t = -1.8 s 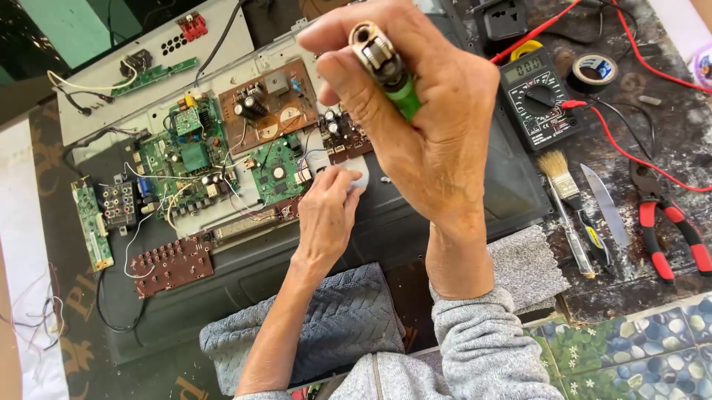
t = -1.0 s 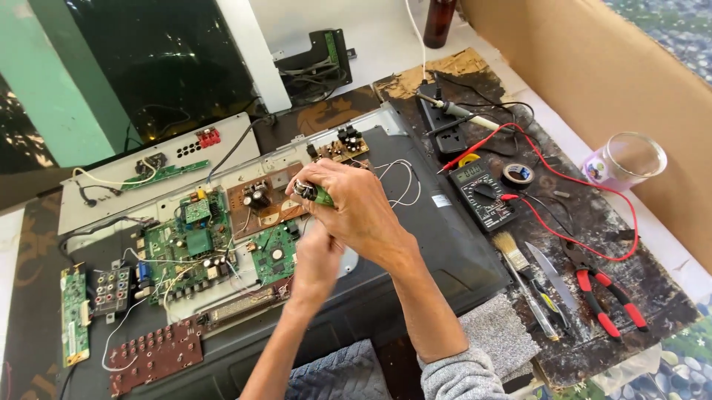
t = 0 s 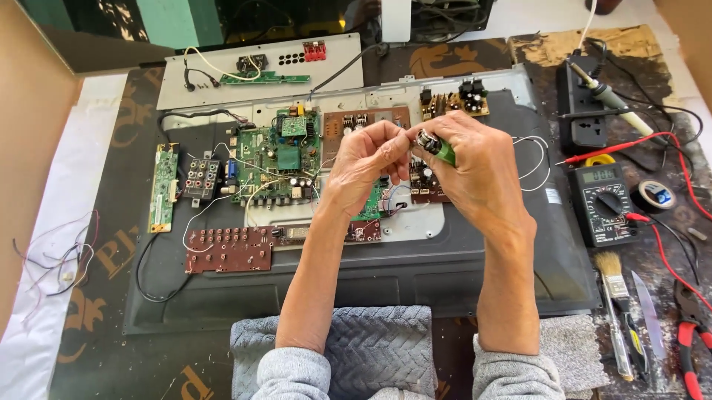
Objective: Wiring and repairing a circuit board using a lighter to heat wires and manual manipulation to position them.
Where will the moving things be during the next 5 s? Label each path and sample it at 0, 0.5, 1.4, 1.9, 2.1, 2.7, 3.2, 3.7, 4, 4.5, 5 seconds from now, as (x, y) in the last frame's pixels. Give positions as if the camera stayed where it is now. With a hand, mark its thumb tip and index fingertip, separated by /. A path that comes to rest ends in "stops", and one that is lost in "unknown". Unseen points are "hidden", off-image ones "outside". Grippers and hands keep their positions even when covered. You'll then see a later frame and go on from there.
green lighter: (437, 148) (450, 135) (429, 143) (428, 140) (426, 140) (422, 130) (428, 124) (425, 125) (417, 127) (412, 129) (409, 130)
short thin wire with metal tip: (407, 134) hidden hidden hidden hidden (386, 131) (393, 135) (387, 128) (386, 127) (382, 127) (380, 124)
left hand: (407, 138)/(409, 147) (317, 132)/(316, 130) (340, 153)/(331, 146) (335, 159)/(335, 148) (328, 157)/(334, 136) (375, 134)/(379, 131) (386, 139)/(389, 140) (384, 134)/(389, 134) (385, 133)/(390, 132) (386, 130)/(386, 121) (383, 128)/(380, 121)
right hand: (413, 146)/(414, 143) (410, 123)/(418, 125) (402, 138)/(406, 131) (402, 139)/(406, 131) (402, 137)/(404, 133) (396, 125)/(400, 130) (398, 119)/(403, 126) (389, 127)/(393, 130) (390, 127)/(393, 122) (388, 128)/(396, 127) (386, 127)/(390, 127)

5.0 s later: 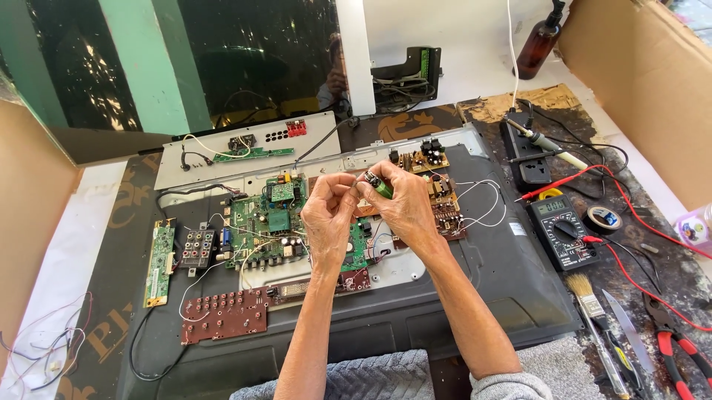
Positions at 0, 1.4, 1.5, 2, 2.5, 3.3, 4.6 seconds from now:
left hand: (358, 186)/(354, 181) (353, 189)/(357, 198) (354, 190)/(357, 197) (345, 187)/(351, 197) (346, 189)/(349, 195) (341, 186)/(348, 184) (341, 186)/(345, 185)

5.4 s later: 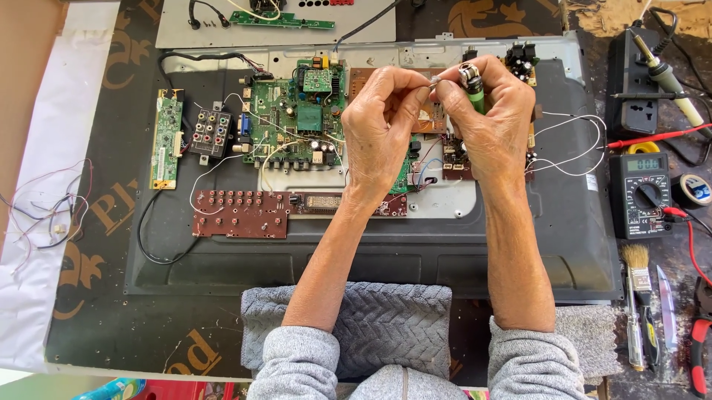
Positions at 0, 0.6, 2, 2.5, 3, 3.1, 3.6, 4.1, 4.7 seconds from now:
green lighter: (474, 88) (467, 91) (459, 93) (461, 99) (460, 105) (461, 100) (457, 93) (460, 90) (464, 92)
short thin wire with metal tip: (433, 83) (428, 84) (422, 84) (418, 96) (417, 97) (419, 93) (422, 87) (429, 84) (426, 82)
left hand: (428, 85)/(428, 91) (420, 87)/(422, 92) (418, 87)/(415, 96) (418, 100)/(415, 105) (418, 100)/(416, 110) (419, 98)/(415, 108) (423, 89)/(420, 96) (431, 89)/(427, 88) (421, 92)/(422, 88)
right hand: (444, 85)/(445, 89) (437, 86)/(437, 92) (424, 85)/(432, 86) (417, 101)/(423, 91) (423, 106)/(423, 96) (423, 101)/(424, 91) (426, 87)/(428, 86) (438, 82)/(438, 84) (433, 88)/(434, 81)

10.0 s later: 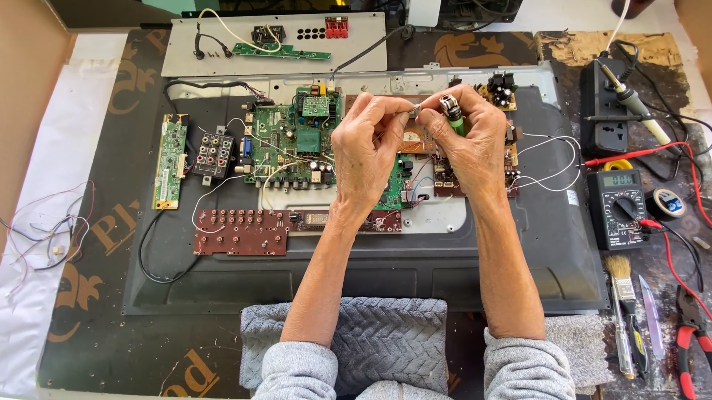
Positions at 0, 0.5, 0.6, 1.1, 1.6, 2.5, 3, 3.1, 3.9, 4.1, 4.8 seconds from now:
short thin wire with metal tip: (415, 110) (417, 110) (416, 112) (416, 115) (411, 113) (415, 115) (410, 120) (408, 120) (406, 119) stops
right hand: (421, 108)/(427, 105) (414, 110)/(424, 105) (415, 112)/(423, 106) (413, 115)/(424, 116) (411, 117)/(420, 113) (417, 117)/(422, 114) (417, 119)/(420, 117) stops

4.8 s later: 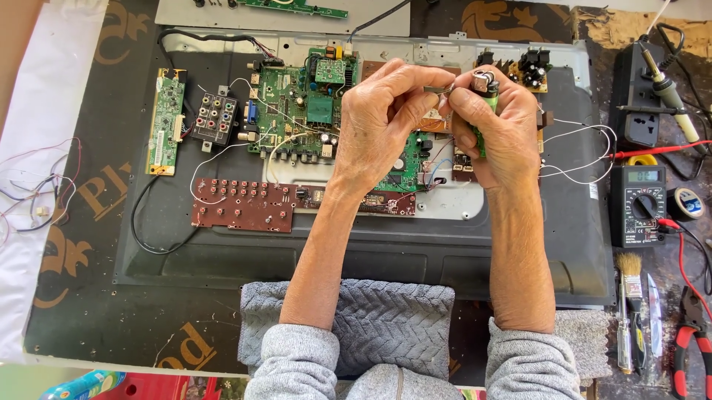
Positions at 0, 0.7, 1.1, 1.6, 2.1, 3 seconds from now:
left hand: (433, 94)/(450, 79) (428, 92)/(443, 86) (436, 95)/(438, 96) (436, 93)/(439, 95) (430, 105)/(434, 98) (439, 102)/(439, 94)
right hand: (454, 91)/(459, 95) (448, 91)/(455, 97) (451, 95)/(452, 97) (439, 93)/(448, 94) (440, 108)/(448, 94) (431, 110)/(445, 97)

